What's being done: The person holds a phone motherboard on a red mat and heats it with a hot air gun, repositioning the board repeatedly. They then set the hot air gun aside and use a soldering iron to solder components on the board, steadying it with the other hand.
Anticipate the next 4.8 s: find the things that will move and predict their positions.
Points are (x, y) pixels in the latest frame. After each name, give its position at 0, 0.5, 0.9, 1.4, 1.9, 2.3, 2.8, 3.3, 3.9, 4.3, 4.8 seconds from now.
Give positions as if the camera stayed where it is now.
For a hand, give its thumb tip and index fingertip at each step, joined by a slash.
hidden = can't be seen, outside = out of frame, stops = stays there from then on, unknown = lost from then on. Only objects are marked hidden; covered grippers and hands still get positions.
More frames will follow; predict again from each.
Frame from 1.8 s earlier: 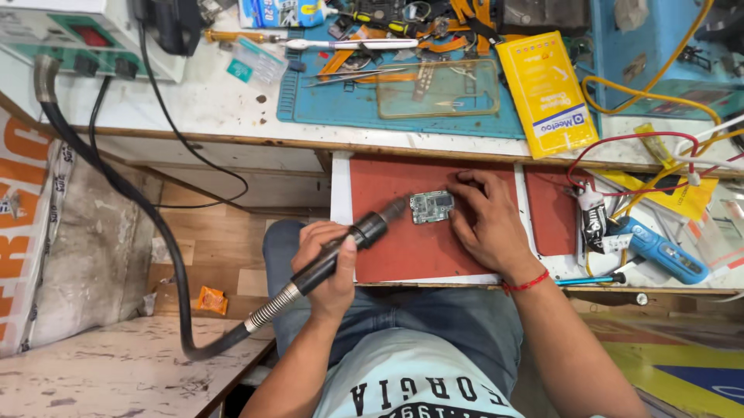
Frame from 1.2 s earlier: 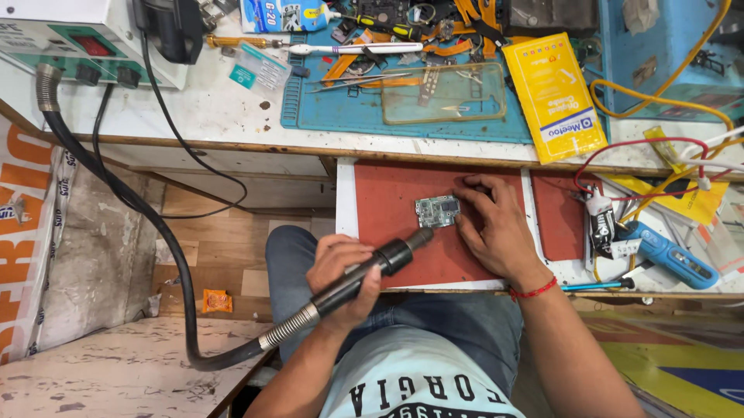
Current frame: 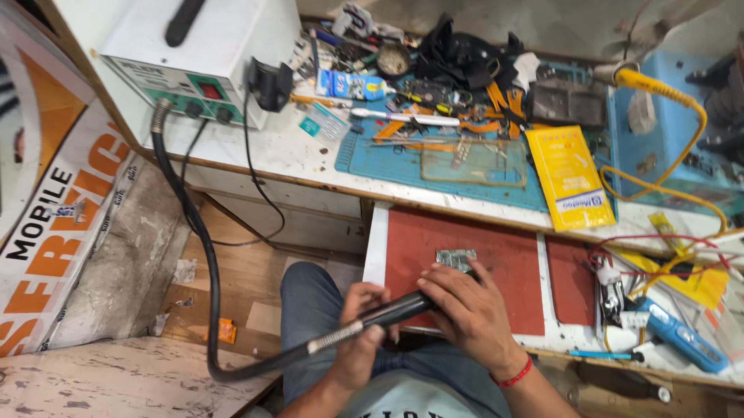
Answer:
black hot air gun: (401, 309) (277, 85) (269, 80) (269, 91) stops
yellow soldering iron: (628, 78) (628, 78) (628, 78) (628, 78) (661, 84) (695, 132) (559, 303) (561, 309) (527, 313) (499, 302) (493, 301)
small round flux tin: (393, 59) (393, 59) (393, 59) (393, 59) (393, 59) (393, 59) hidden hidden (416, 246) stops
left hand: (386, 327)/(387, 297) (242, 146)/(265, 132) (242, 133)/(271, 127) (441, 283)/(427, 252) (445, 288)/(437, 254) (444, 287)/(435, 254) (400, 86)/(395, 66) unknown
right hand: (433, 310)/(421, 280) (460, 317)/(480, 289) (453, 318)/(467, 305) (557, 165)/(594, 148) (659, 71)/(677, 70) (713, 170)/(707, 147) (587, 329)/(581, 306) (584, 329)/(581, 310) (538, 321)/(541, 307) (506, 302)/(512, 296) (502, 303)/(508, 297)

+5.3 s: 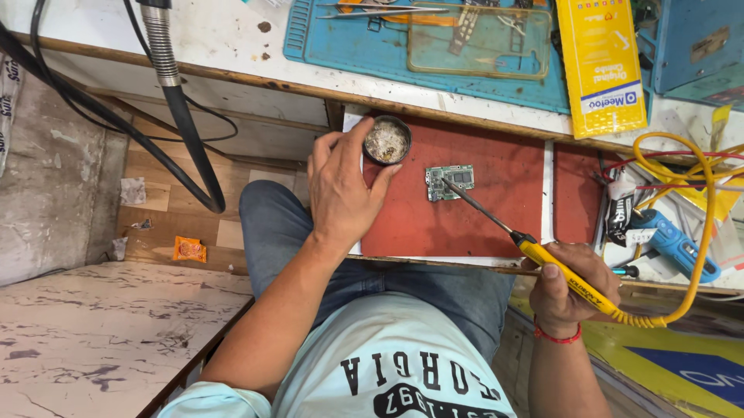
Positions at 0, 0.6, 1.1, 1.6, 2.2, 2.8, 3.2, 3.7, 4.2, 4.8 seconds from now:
green phone motherboard: (450, 181) (450, 181) (452, 178) (452, 180) (452, 180) (452, 185) (448, 186) (463, 188) (453, 175) (445, 184)
yellow soldering iron: (534, 251) (526, 254) (528, 253) (550, 256) (553, 258) (556, 247) (557, 252) (577, 257) (580, 256) (550, 264)
left hand: (395, 169)/(369, 120) (432, 213)/(425, 194) (440, 205)/(427, 167) (439, 205)/(428, 166) (440, 205)/(429, 168) (434, 205)/(429, 171) (463, 223)/(429, 173) (485, 210)/(449, 157) (447, 224)/(465, 184) (434, 208)/(425, 176)
right hand: (549, 261)/(555, 249) (543, 262)/(549, 249) (542, 263)/(547, 249) (566, 269)/(570, 254) (575, 267)/(577, 253) (579, 264)/(566, 238) (577, 266)/(567, 244) (600, 271)/(591, 246) (605, 272)/(591, 248) (554, 268)/(559, 254)

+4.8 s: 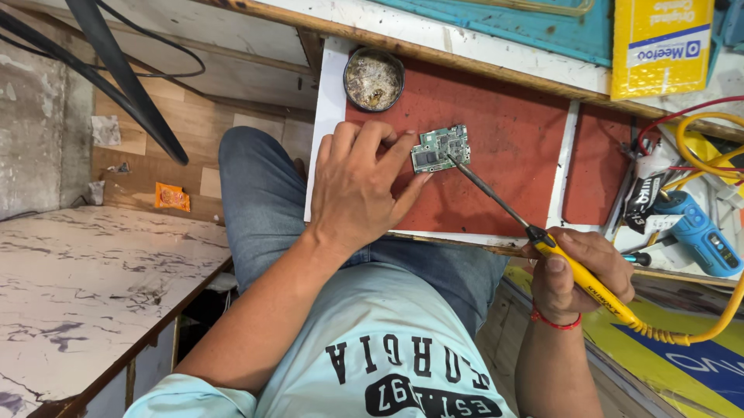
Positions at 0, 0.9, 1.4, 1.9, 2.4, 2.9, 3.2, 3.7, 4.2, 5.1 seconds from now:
yellow soldering iron: (551, 250) (542, 247) (541, 241) (479, 164) (475, 160) (535, 245) (532, 249) stops
right hand: (556, 257)/(564, 239) (544, 253)/(555, 239) (544, 246)/(555, 231) (484, 156)/(498, 151) (485, 155)/(498, 150) (544, 253)/(550, 237) (541, 257)/(549, 240) (541, 256)/(547, 240) (536, 257)/(541, 243) (538, 257)/(542, 245)

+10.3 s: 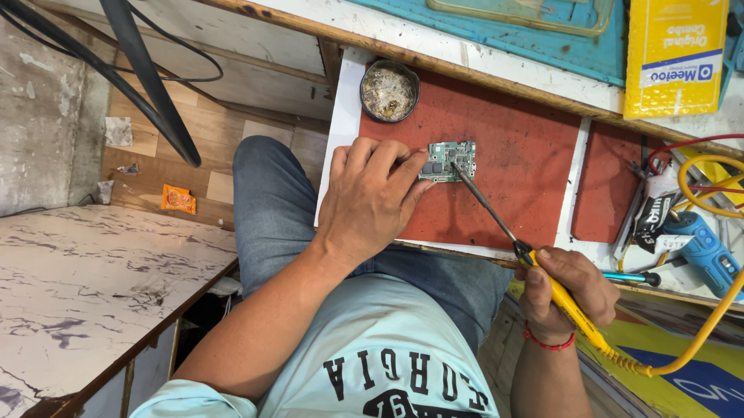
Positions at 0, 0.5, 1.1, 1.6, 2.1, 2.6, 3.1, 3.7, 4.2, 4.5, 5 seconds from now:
yellow soldering iron: (535, 261) (531, 263) (532, 262) (530, 262) (530, 263) (551, 251) (589, 234) (595, 231) (575, 240) (557, 247) (539, 259)
right hand: (540, 264)/(545, 256) (535, 263)/(541, 255) (537, 262)/(544, 251) (535, 264)/(542, 253) (535, 265)/(540, 255) (574, 258)/(564, 249) (625, 235)/(598, 241) (630, 230)/(605, 233) (599, 241)/(584, 236) (560, 255)/(566, 244) (533, 266)/(549, 254)

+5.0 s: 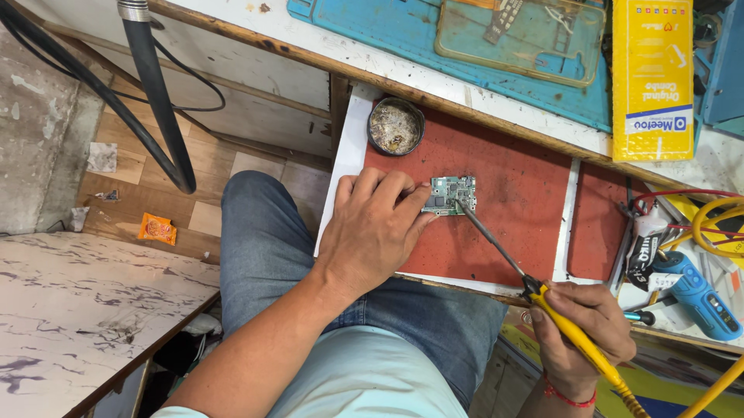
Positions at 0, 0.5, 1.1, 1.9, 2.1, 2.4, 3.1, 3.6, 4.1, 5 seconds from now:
yellow soldering iron: (542, 297) (532, 302) (530, 302) (528, 303) (528, 303) (524, 282) (474, 222) (554, 286) (540, 300) (539, 300)
right hand: (535, 304)/(551, 293) (524, 304)/(537, 296) (523, 305)/(534, 297) (522, 307)/(534, 300) (523, 306)/(535, 299) (515, 283)/(536, 275) (472, 227)/(484, 205) (549, 282)/(569, 271) (539, 306)/(553, 292) (538, 307)/(551, 297)

